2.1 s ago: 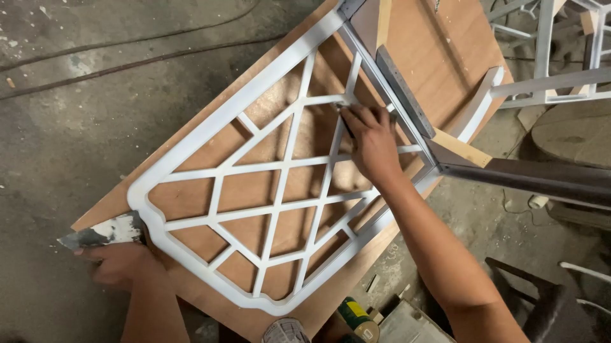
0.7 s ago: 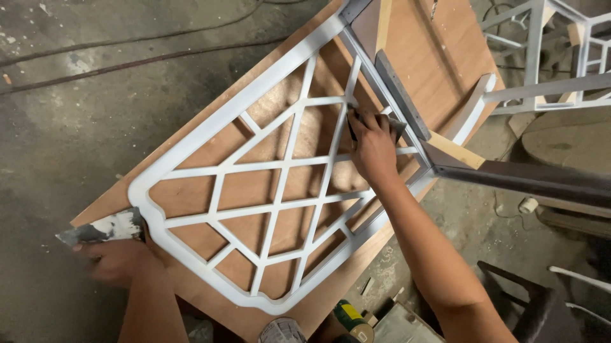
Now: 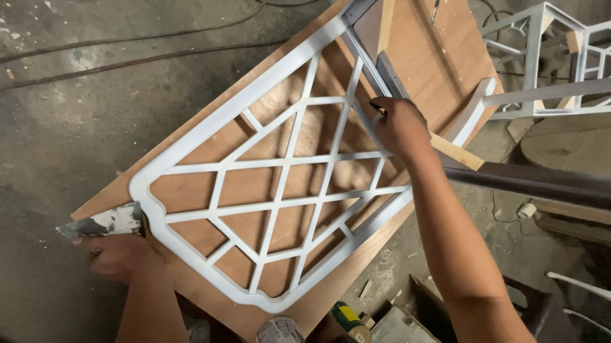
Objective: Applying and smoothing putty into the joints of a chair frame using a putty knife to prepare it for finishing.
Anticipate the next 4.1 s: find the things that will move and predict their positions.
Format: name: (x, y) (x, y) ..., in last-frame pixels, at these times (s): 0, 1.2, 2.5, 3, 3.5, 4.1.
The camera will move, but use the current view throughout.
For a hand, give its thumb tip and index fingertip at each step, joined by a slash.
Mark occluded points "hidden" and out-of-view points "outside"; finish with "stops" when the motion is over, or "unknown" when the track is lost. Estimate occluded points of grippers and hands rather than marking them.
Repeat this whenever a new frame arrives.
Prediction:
wide scraper loaded with white putty: (108, 224) (90, 265) (249, 239) (127, 236) stops
dark metal putty knife: (384, 110) (403, 184) (350, 217) (366, 141) (371, 138) (346, 115)
left hand: (74, 244)/(108, 240) (52, 281)/(79, 254) (225, 242)/(212, 232) (96, 255)/(113, 245) (99, 250)/(118, 243) (93, 250)/(125, 243)
right hand: (390, 122)/(369, 104) (414, 194)/(428, 185) (368, 221)/(341, 215) (363, 161)/(342, 147) (370, 164)/(342, 156) (376, 152)/(344, 158)

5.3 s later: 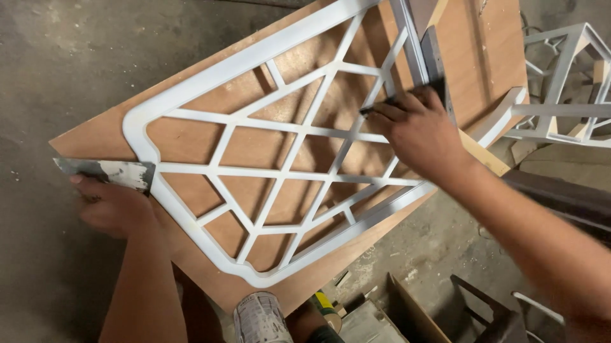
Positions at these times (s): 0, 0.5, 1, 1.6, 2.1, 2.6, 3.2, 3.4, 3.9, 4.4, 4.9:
dark metal putty knife: (406, 102) (395, 91) (384, 80) (394, 96) (397, 162) (382, 149) (362, 153) (367, 147) (370, 154) (372, 148) (399, 163)
left hand: (72, 179)/(115, 178) (71, 177)/(107, 179) (73, 176)/(99, 181) (71, 179)/(102, 179) (79, 179)/(110, 175) (85, 174)/(117, 174) (81, 176)/(116, 178) (80, 177)/(111, 180) (80, 176)/(108, 177) (77, 178)/(106, 182) (76, 177)/(114, 185)
right hand: (389, 128)/(370, 117) (365, 105)/(352, 97) (350, 117)/(355, 122) (416, 99)/(417, 98) (388, 178)/(385, 156) (372, 167)/(362, 142) (359, 166)/(355, 144) (368, 164)/(364, 140) (356, 165)/(351, 144) (360, 162)/(352, 143) (388, 180)/(381, 157)

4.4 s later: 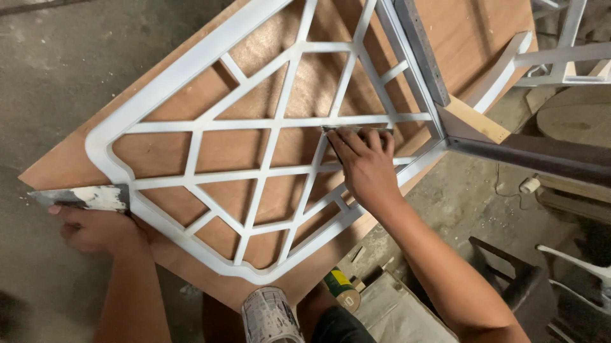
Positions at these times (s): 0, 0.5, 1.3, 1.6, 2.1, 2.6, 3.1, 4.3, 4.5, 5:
dark metal putty knife: (353, 133) (385, 146) (383, 113) (414, 101) (400, 95) (392, 128) (382, 127) (419, 143) (416, 138) (414, 143)
left hand: (52, 209)/(88, 205) (53, 208)/(97, 208) (57, 209)/(93, 203) (56, 209)/(95, 203) (57, 209)/(97, 203) (58, 203)/(92, 198) (57, 206)/(99, 201) (58, 209)/(97, 204) stops
right hand: (343, 150)/(331, 131) (376, 166)/(365, 142) (375, 147)/(360, 145) (404, 126)/(380, 130) (392, 133)/(379, 131) (384, 149)/(371, 136) (372, 143)/(358, 135) (407, 165)/(401, 136) (405, 163)/(399, 131) (406, 157)/(395, 132)

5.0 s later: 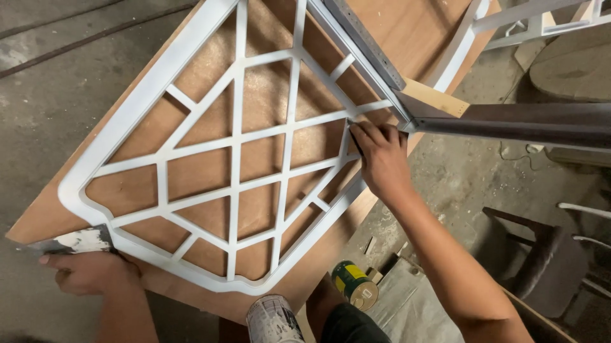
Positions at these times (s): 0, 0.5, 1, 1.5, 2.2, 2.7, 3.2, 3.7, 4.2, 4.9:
dark metal putty knife: (372, 131) (374, 133) (367, 112) (350, 99) (327, 73) (410, 130) (376, 158) (379, 156) (378, 154) (376, 163)
right hand: (368, 147)/(353, 124) (379, 155)/(361, 126) (364, 137)/(354, 99) (352, 117)/(334, 91) (324, 97)/(312, 68) (413, 163)/(395, 119) (371, 182)/(353, 170) (374, 181)/(350, 165) (374, 177)/(349, 160) (375, 187)/(353, 171)

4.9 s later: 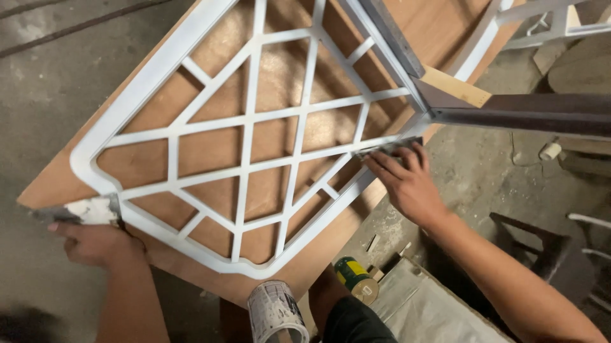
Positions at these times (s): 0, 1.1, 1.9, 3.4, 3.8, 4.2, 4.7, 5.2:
wide scraper loaded with white putty: (84, 212) (179, 263) (37, 223) (66, 195) stops
dark metal putty knife: (390, 150) (225, 261) (277, 184) (270, 170) (263, 170) (262, 169) (265, 180) (310, 165)
left hand: (51, 225)/(87, 213) (170, 271)/(169, 275) (7, 251)/(32, 256) (23, 223)/(41, 218) (19, 225)/(47, 216) (19, 224)/(50, 214) (23, 222)/(53, 214) (28, 224)/(64, 209)
right hand: (388, 174)/(366, 156) (247, 265)/(207, 266) (288, 205)/(256, 194) (263, 190)/(248, 177) (252, 192)/(239, 179) (252, 190)/(237, 176) (254, 204)/(243, 191) (308, 187)/(285, 169)

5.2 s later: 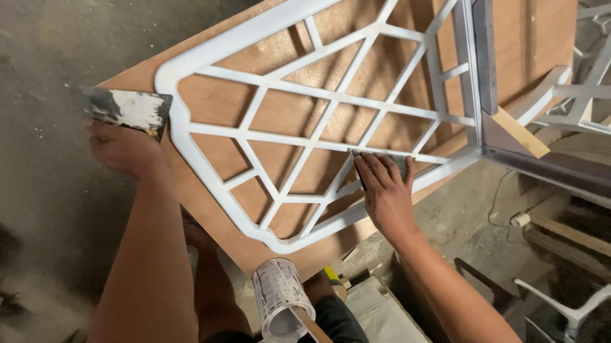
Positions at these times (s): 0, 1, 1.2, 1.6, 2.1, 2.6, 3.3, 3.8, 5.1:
wide scraper loaded with white putty: (129, 111) (125, 111) (125, 112) (125, 112) (125, 112) (125, 112) (118, 118) (131, 116) (139, 116)
dark metal putty knife: (380, 160) (388, 160) (387, 164) (385, 164) (387, 163) (386, 162) (442, 173) (440, 174) (408, 187)
left hand: (89, 124)/(121, 123) (86, 125)/(111, 125) (87, 126)/(108, 122) (89, 127)/(108, 126) (85, 127)/(98, 126) (88, 129)/(109, 125) (99, 136)/(105, 132) (107, 135)/(124, 118) (113, 128)/(137, 116)
right hand: (368, 181)/(357, 157) (376, 178)/(368, 154) (373, 181)/(364, 159) (368, 180)/(361, 160) (370, 182)/(362, 162) (368, 183)/(359, 163) (425, 195)/(416, 174) (424, 195)/(414, 173) (402, 209)/(380, 197)

